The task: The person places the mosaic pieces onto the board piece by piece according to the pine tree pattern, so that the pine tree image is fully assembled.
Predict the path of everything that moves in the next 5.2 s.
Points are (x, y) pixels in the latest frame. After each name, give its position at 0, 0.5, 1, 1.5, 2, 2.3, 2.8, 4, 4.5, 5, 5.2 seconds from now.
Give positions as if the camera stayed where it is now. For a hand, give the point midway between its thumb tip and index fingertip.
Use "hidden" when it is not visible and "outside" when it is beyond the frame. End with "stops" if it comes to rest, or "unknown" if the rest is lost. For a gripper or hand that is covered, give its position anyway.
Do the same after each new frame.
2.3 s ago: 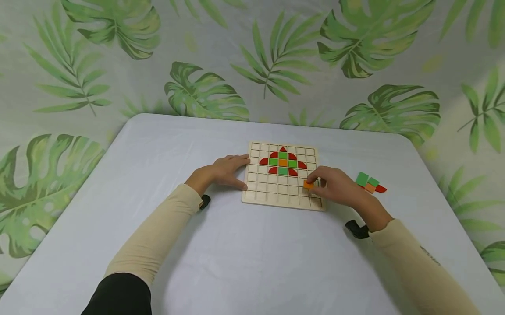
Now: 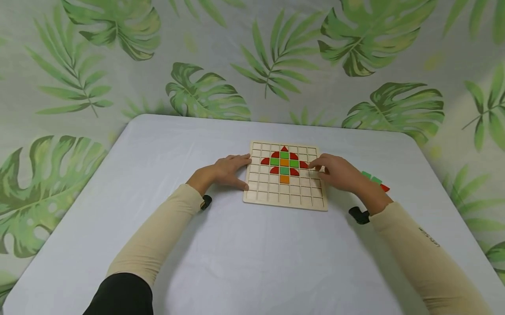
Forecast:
green square tile: (376, 180) (376, 180) (375, 181) (376, 178) (378, 176) (375, 171) (339, 170) (295, 182) stops
right hand: (316, 172) (368, 167) (378, 179) (378, 178) (379, 175) (374, 171) (340, 172) (298, 182) (298, 181) (303, 180) (319, 174)

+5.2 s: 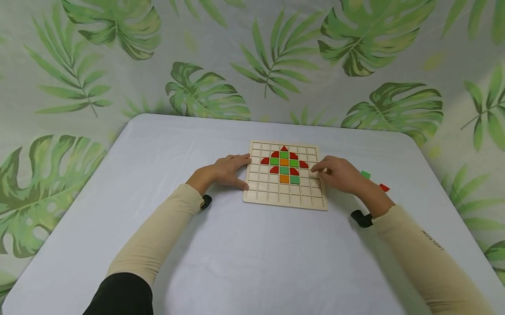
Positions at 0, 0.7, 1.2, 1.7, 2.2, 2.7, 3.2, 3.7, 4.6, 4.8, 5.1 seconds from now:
green square tile: (365, 174) (365, 175) (364, 174) (370, 172) (360, 166) (334, 162) (295, 173) (276, 178) stops
right hand: (318, 173) (368, 175) (369, 174) (371, 172) (362, 167) (336, 163) (297, 173) (277, 178) stops

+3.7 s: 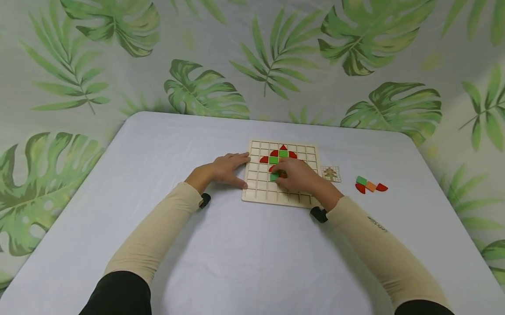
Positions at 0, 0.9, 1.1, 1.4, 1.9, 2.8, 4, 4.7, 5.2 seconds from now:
red quarter-circle tile: (361, 188) (361, 188) (361, 188) (361, 188) (361, 188) (361, 188) (356, 182) (331, 173) (294, 172)
right hand: (276, 177) (276, 176) (276, 176) (276, 176) (279, 174) (355, 174) (358, 184) (332, 175) (296, 173)

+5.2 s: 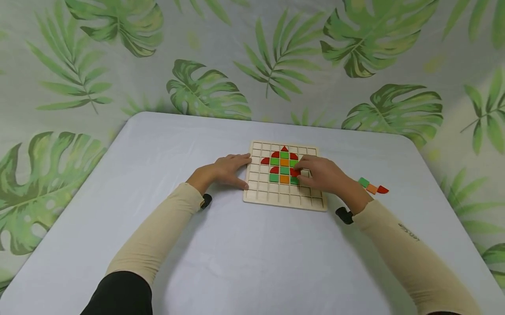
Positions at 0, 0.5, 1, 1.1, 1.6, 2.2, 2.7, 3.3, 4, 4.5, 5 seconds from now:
red quarter-circle tile: (295, 173) (265, 176) stops
red quarter-circle tile: (383, 190) (383, 190) (383, 190) (383, 190) (383, 190) (383, 190) (383, 190) (381, 188) (389, 186) (390, 186) (367, 174)
right hand: (297, 174) (267, 176) (267, 177) (267, 177) (267, 177) (306, 168) (382, 182) (383, 186) (390, 188) (390, 189) (365, 176)

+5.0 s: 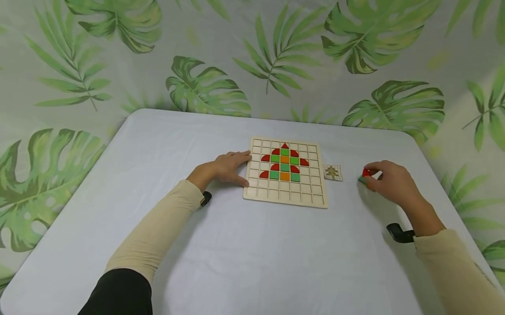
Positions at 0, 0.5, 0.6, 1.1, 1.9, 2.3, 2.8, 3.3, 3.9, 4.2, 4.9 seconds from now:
red quarter-circle tile: (367, 172) (322, 174) (316, 176) (308, 178) stops
green square tile: (362, 179) (362, 179) (362, 179) (362, 179) (362, 179) (362, 179) (362, 179) (363, 178) (363, 176) (354, 173) (299, 184)
right hand: (366, 175) (324, 175) (318, 177) (310, 179) (308, 178) (324, 172) (368, 177) (366, 180) (365, 176) (355, 174) (303, 186)

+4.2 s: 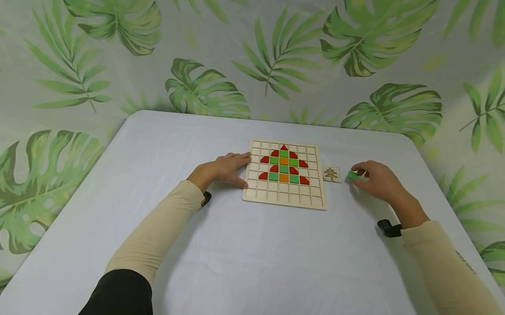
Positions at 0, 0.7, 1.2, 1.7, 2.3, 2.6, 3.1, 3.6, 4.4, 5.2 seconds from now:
green square tile: (353, 175) (299, 186) (285, 190) stops
orange square tile: (372, 187) (372, 187) (372, 187) (372, 187) (372, 187) (372, 187) (372, 187) (372, 187) (371, 187) (340, 187)
right hand: (354, 176) (302, 188) (289, 192) (288, 191) (287, 189) (287, 189) (318, 181) (375, 183) (374, 188) (342, 187)

